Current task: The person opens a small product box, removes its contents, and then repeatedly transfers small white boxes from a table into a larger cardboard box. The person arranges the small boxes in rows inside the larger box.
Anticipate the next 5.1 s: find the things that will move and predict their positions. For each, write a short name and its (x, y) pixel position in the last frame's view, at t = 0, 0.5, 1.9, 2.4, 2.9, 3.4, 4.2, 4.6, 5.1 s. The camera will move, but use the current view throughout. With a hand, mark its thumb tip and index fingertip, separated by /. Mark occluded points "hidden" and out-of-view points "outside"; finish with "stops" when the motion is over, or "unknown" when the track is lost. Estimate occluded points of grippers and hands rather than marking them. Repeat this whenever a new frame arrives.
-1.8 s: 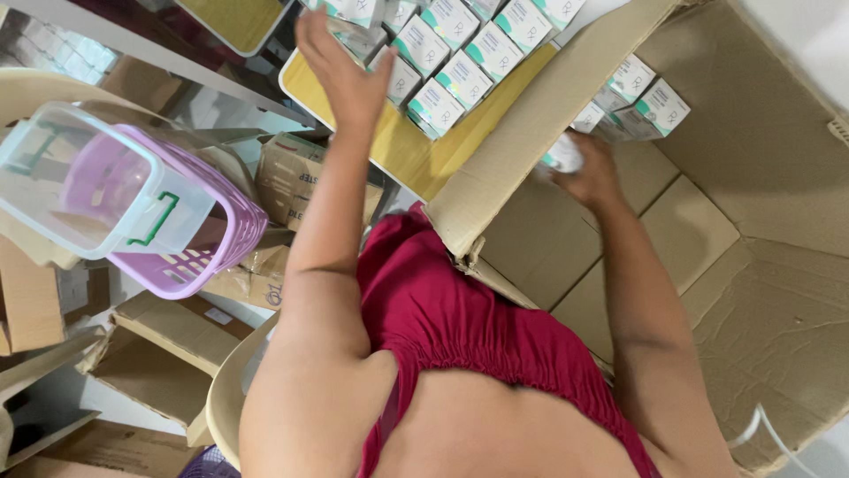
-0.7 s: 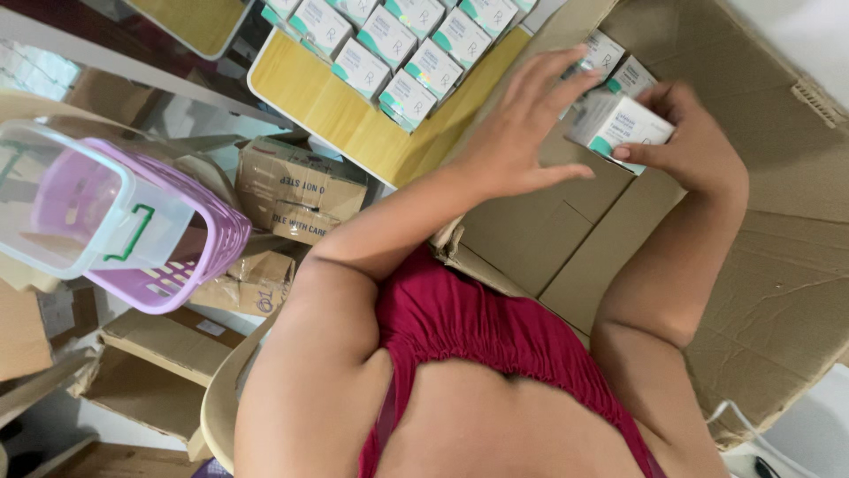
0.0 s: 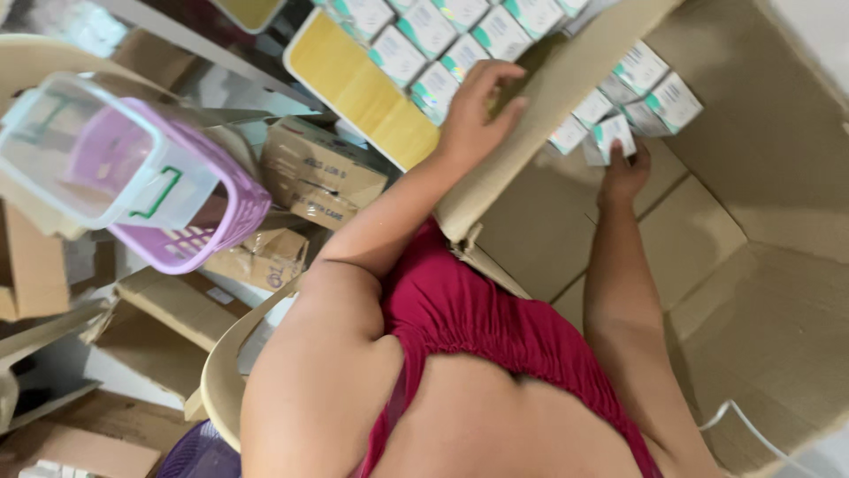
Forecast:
small white and teal medicine box: (436, 93) (452, 107) (596, 170) (589, 169) (589, 156) (583, 150) stops
small white and teal medicine box: (397, 56) (397, 56) (397, 56) (397, 56) (388, 61) (493, 88) (585, 111) (607, 79) (607, 79)
small white and teal medicine box: (361, 13) (361, 13) (361, 13) (361, 13) (361, 13) (361, 13) (361, 13) (366, 3) (380, 13)
left hand: (519, 104)/(518, 69) (458, 140)/(448, 96) (579, 165)/(576, 110) (429, 74)/(413, 59) (409, 100)/(365, 51) (501, 146)/(444, 79) (410, 91)/(394, 60) (381, 46)/outside (419, 51)/(346, 17)
right hand: (614, 137)/(630, 129) (707, 135)/(762, 134) (579, 179)/(628, 176) (564, 174)/(610, 153) (559, 173)/(602, 148) (646, 186)/(667, 113) (570, 135)/(604, 95) (590, 117)/(651, 79) (580, 130)/(624, 76)

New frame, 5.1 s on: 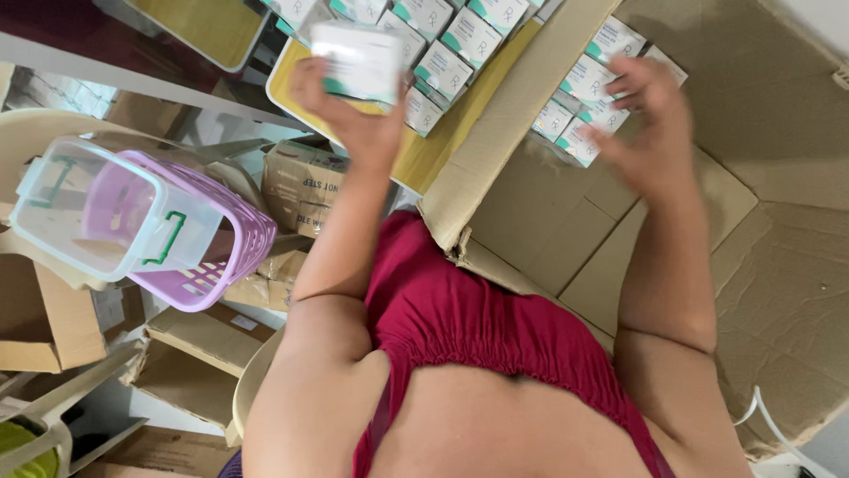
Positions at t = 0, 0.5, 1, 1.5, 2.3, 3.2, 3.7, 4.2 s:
small white and teal medicine box: (358, 62) (649, 111) (640, 94) (662, 74) stops
small white and teal medicine box: hidden hidden hidden hidden (768, 90) (663, 102) (654, 97) (677, 79)
small white and teal medicine box: (405, 37) (405, 37) (405, 37) (405, 37) (405, 37) (405, 37) (405, 37) (389, 19)
left hand: (402, 81)/(324, 68) (535, 159)/(533, 91) (386, 45)/(348, 19) unknown
right hand: (581, 130)/(618, 70) (622, 127)/(675, 86) (609, 114)/(664, 86) (626, 126)/(694, 95) (735, 134)/(811, 88) (663, 92)/(676, 102) (678, 87)/(681, 92) (590, 114)/(610, 96)

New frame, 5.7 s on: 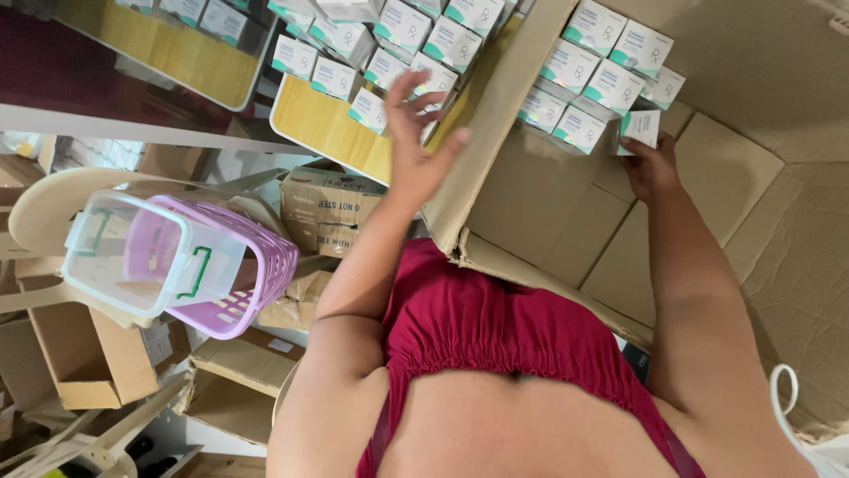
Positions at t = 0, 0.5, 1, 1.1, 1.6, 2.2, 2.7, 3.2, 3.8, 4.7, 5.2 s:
small white and teal medicine box: (639, 130) (638, 117) (641, 99) (641, 99) (641, 99) (641, 99) (641, 99) (641, 99) (641, 99) hidden hidden
small white and teal medicine box: (348, 7) (348, 7) outside (368, 1) (710, 74) (727, 61) (704, 66) (687, 62) (638, 48) stops
small white and teal medicine box: hidden hidden hidden hidden hidden hidden hidden hidden (687, 89) (614, 87) (614, 87)
small white and teal medicine box: (432, 77) (432, 77) (432, 77) (432, 77) (432, 77) (432, 77) (432, 77) (432, 77) (432, 77) (412, 81) (432, 51)
left hand: (467, 134)/(410, 71) (386, 70)/(344, 32) (369, 14)/outside (380, 21)/outside (610, 147)/(641, 48) (317, 49)/(286, 30) (335, 6)/outside unknown
right hand: (624, 140)/(648, 125) (645, 109)/(686, 98) (717, 85)/(754, 71) (722, 68)/(761, 48) (704, 95)/(765, 32) (740, 68)/(769, 74) (727, 76)/(756, 75) (702, 53)/(729, 11) (718, 93)/(738, 74) (695, 65)/(747, 46) (515, 139)/(543, 77)

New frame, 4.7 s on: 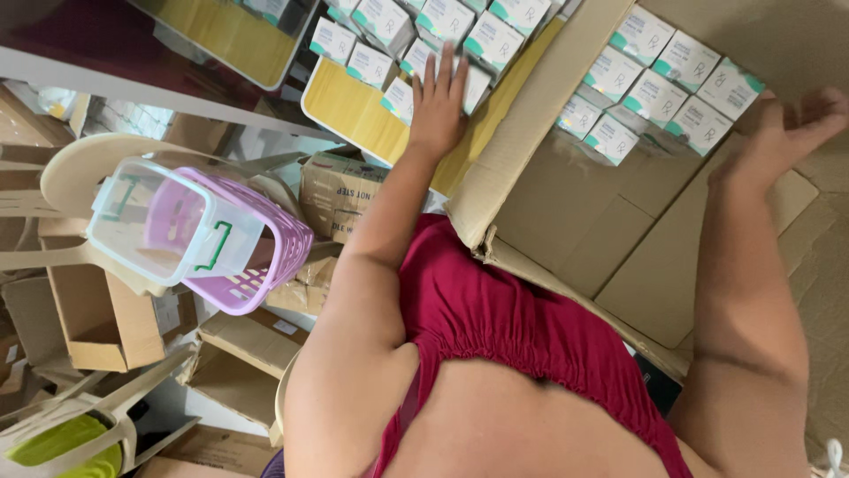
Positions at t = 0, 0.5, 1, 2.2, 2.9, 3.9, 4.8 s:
small white and teal medicine box: (468, 86) (521, 66) (700, 197) (661, 152) stops
small white and teal medicine box: (489, 116) (489, 116) (489, 116) (459, 117) (596, 169) (551, 138) (574, 132)
small white and teal medicine box: (401, 100) (401, 100) (401, 100) (401, 100) (401, 100) (414, 108) (583, 178)
left hand: (454, 112)/(464, 57) (507, 111)/(494, 45) (654, 206)/(704, 134) (436, 126)/(449, 91) (551, 193)/(544, 143) (424, 123)/(399, 84) (537, 129)/(518, 68)
right hand: (768, 100)/(827, 87) (585, 162)/(636, 106) (700, 231)/(722, 172) (671, 171)/(713, 151) (600, 206)/(628, 121) (552, 171)/(566, 124) (598, 178)/(612, 161)

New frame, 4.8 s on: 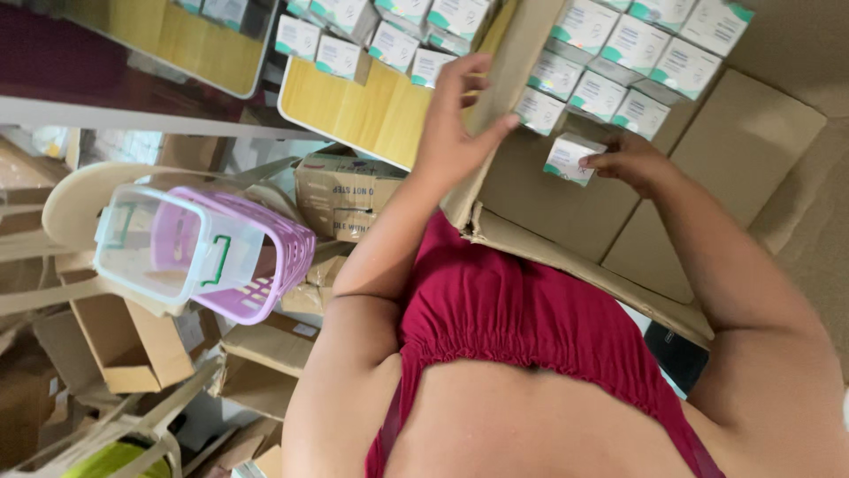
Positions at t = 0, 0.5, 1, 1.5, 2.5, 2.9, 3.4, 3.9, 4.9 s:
small white and teal medicine box: (572, 159) (595, 135) (580, 119) stops
small white and teal medicine box: (430, 68) (460, 73) (452, 73) (660, 146) (587, 147) stops
small white and teal medicine box: (338, 57) (338, 57) (338, 57) (338, 57) (352, 54) (374, 77) (553, 110) (556, 84) hidden
small white and teal medicine box: (394, 46) (394, 46) (394, 46) (394, 46) (394, 46) (394, 46) (394, 46) (394, 46) (527, 51)
left hand: (510, 121)/(481, 62) (451, 103)/(454, 59) (450, 105)/(421, 65) (573, 182)/(580, 114) (391, 87)/(344, 41) (397, 83)/(353, 56) (563, 177)/(557, 114) (403, 70)/(367, 44) (524, 113)/(492, 46)
right hand: (587, 158)/(600, 137) (604, 135)/(618, 135) (617, 123)/(650, 96) (667, 168)/(668, 126) (643, 160)/(673, 157) (602, 157)/(628, 135) (569, 152)/(608, 97) (561, 95)/(593, 86) (577, 112)/(610, 36)

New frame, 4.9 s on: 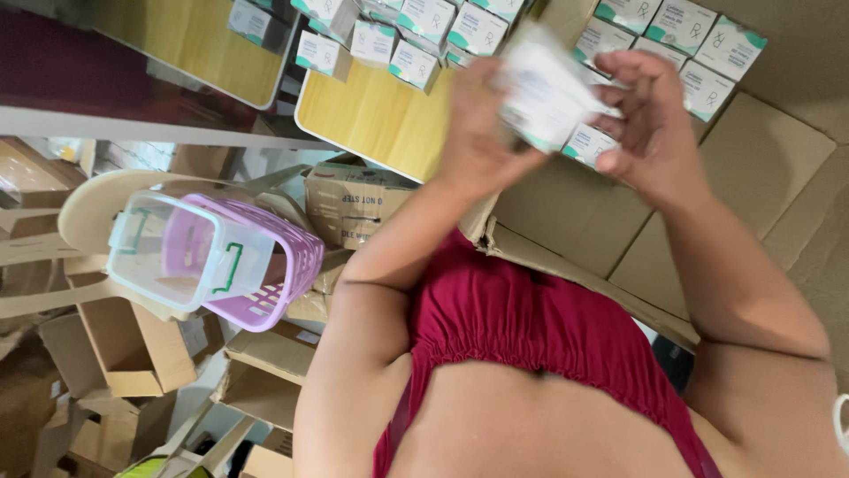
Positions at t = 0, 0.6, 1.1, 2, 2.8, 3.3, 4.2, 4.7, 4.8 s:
small white and teal medicine box: (547, 90) (649, 118) (651, 99) (639, 79) stops
small white and teal medicine box: (320, 54) (320, 54) (325, 28) (727, 87) (686, 117) (685, 119) (706, 75) stops
small white and teal medicine box: hidden hidden hidden outside outside outside (763, 55) (731, 37) (729, 25)
left hand: (539, 143)/(509, 82) (379, 81)/(335, 58) (360, 63)/(321, 34) (612, 186)/(600, 98) (480, 62)/(456, 39) (359, 8)/outside (582, 159)/(555, 57) (533, 143)/(531, 89) (535, 138)/(533, 87)
right hand: (597, 149)/(630, 73) (653, 130)/(678, 112) (668, 105)/(694, 102) (693, 136)/(757, 73) (683, 137)/(702, 127) (670, 149)/(714, 114) (724, 104)/(798, 44) (720, 46)/(729, 49) (710, 34)/(721, 33)

